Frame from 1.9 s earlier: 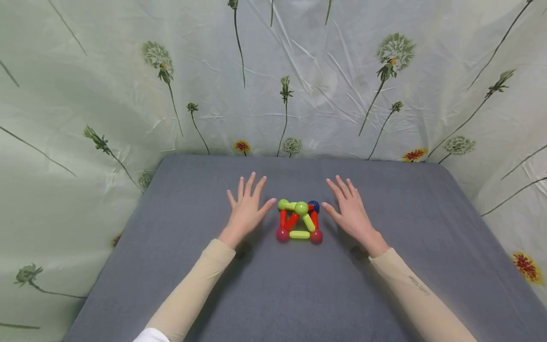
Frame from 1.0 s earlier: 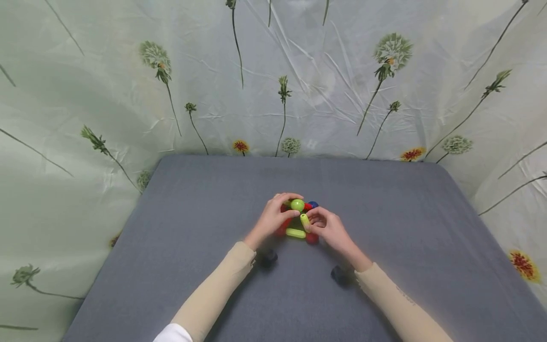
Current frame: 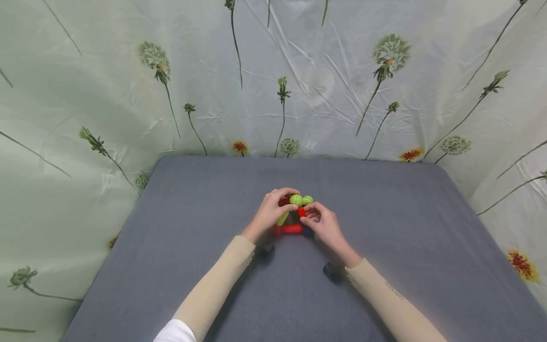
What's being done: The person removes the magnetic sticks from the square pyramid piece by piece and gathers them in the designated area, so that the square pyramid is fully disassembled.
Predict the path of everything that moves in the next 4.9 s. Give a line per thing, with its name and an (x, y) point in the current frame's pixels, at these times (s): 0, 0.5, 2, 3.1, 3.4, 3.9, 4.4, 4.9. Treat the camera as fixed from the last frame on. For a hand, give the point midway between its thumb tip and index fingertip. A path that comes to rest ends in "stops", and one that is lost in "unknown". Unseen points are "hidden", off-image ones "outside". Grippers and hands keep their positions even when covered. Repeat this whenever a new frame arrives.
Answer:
green magnetic ball: (296, 200) (299, 203) (300, 210) (286, 183) stops
green magnetic ball: (308, 200) (321, 213) (308, 244) stops
blue magnetic ball: (308, 232) (298, 243) (276, 241) stops
red magnetic ball: (277, 231) hidden hidden (277, 209) stops
red magnetic ball: (284, 200) hidden (310, 212) stops
green magnetic stick: (283, 218) (287, 207) (289, 209) (285, 208) (285, 208) (285, 208) (285, 199) (248, 187)
red magnetic stick: (303, 214) (297, 225) (282, 227) stops
red magnetic stick: (287, 200) hidden (309, 212) (304, 213) stops
green magnetic stick: (303, 200) (310, 211) (302, 232) stops
red magnetic stick: (292, 229) (284, 230) (277, 230) (276, 223) stops
green magnetic stick: hidden (308, 228) (291, 241) stops
left hand: (296, 200) (299, 202) (301, 212) (284, 182) (282, 181) (282, 208) (282, 201) (246, 186)

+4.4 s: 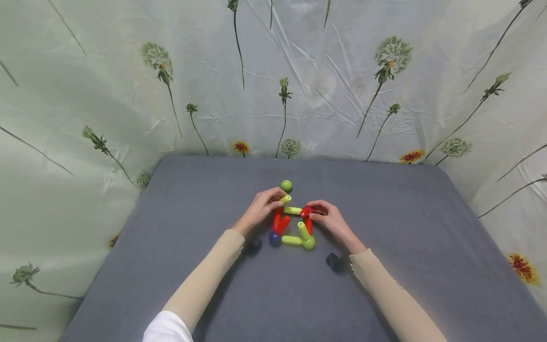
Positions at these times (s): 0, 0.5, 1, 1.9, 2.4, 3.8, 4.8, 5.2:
green magnetic stick: (285, 199) (249, 188) (242, 185) stops
red magnetic stick: (284, 224) (284, 224) (284, 224) (265, 204) (242, 189) stops
red magnetic stick: (304, 214) (304, 214) (304, 214) (304, 214) (304, 214) (255, 196) (243, 193) (243, 193)
left hand: (283, 201) (247, 187) (246, 184) (260, 204) (233, 190) (246, 196) (280, 214) (298, 230)

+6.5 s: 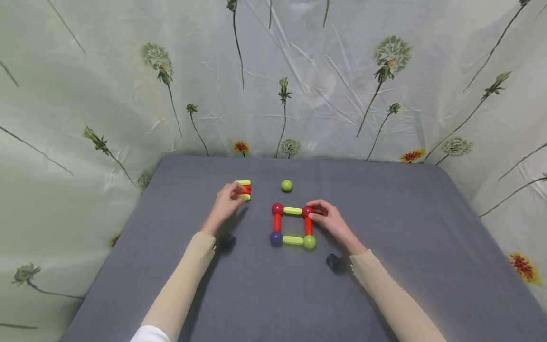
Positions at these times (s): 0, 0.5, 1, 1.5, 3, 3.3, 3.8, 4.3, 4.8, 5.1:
red magnetic ball: (277, 209) (278, 209) (274, 192) stops
green magnetic stick: (292, 210) (292, 210) (292, 210) (292, 210) (256, 202) (241, 203) stops
red magnetic stick: (277, 223) (277, 223) (277, 223) (277, 223) (277, 223) (277, 223) (277, 223) (276, 225) (248, 211) (240, 208)
left hand: (244, 197) (280, 212) (276, 193) (276, 184) (250, 204) (233, 204) (262, 209) (276, 223) (241, 212) (231, 209)

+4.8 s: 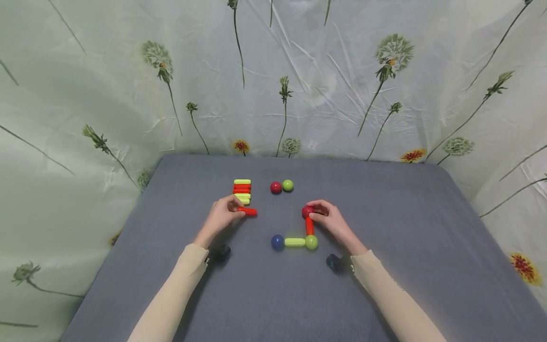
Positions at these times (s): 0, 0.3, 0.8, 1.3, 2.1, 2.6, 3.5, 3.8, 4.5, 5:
green magnetic ball: (312, 242) (312, 242) (312, 242) (312, 242) (312, 242) (312, 242) (312, 242) (310, 243) (281, 219) (281, 227)
blue magnetic ball: (278, 242) (278, 242) (278, 242) (277, 240) (277, 198) (284, 206) stops
red magnetic ball: (308, 212) (307, 212) (307, 212) (308, 212) (308, 211) (308, 212) (308, 212) (307, 213) (313, 221) (312, 225)
green magnetic stick: (295, 242) (295, 242) (295, 242) (295, 242) (295, 242) (295, 242) (245, 218) (240, 214) stops
red magnetic stick: (309, 226) (309, 226) (309, 226) (309, 226) (309, 226) (309, 226) (309, 226) (309, 227) (298, 221) (297, 226)
left hand: (241, 211) (232, 208) (271, 237) (279, 245) (274, 198) (292, 241) (241, 219) (233, 215) (279, 228) (283, 230)
right hand: (306, 211) (306, 211) (306, 211) (307, 211) (307, 211) (306, 210) (306, 211) (306, 211) (307, 222) (306, 225)

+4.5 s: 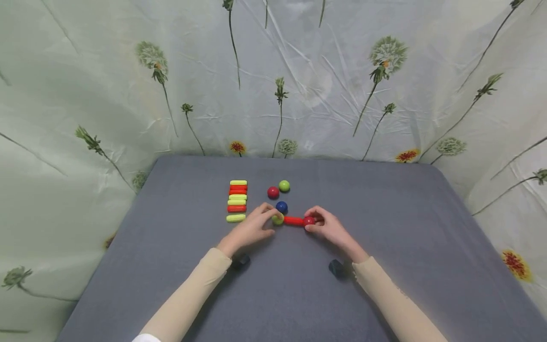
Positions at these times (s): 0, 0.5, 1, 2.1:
green magnetic ball: (278, 219) (278, 227) (266, 205) (268, 202)
left hand: (275, 228) (280, 231) (265, 205) (293, 229)

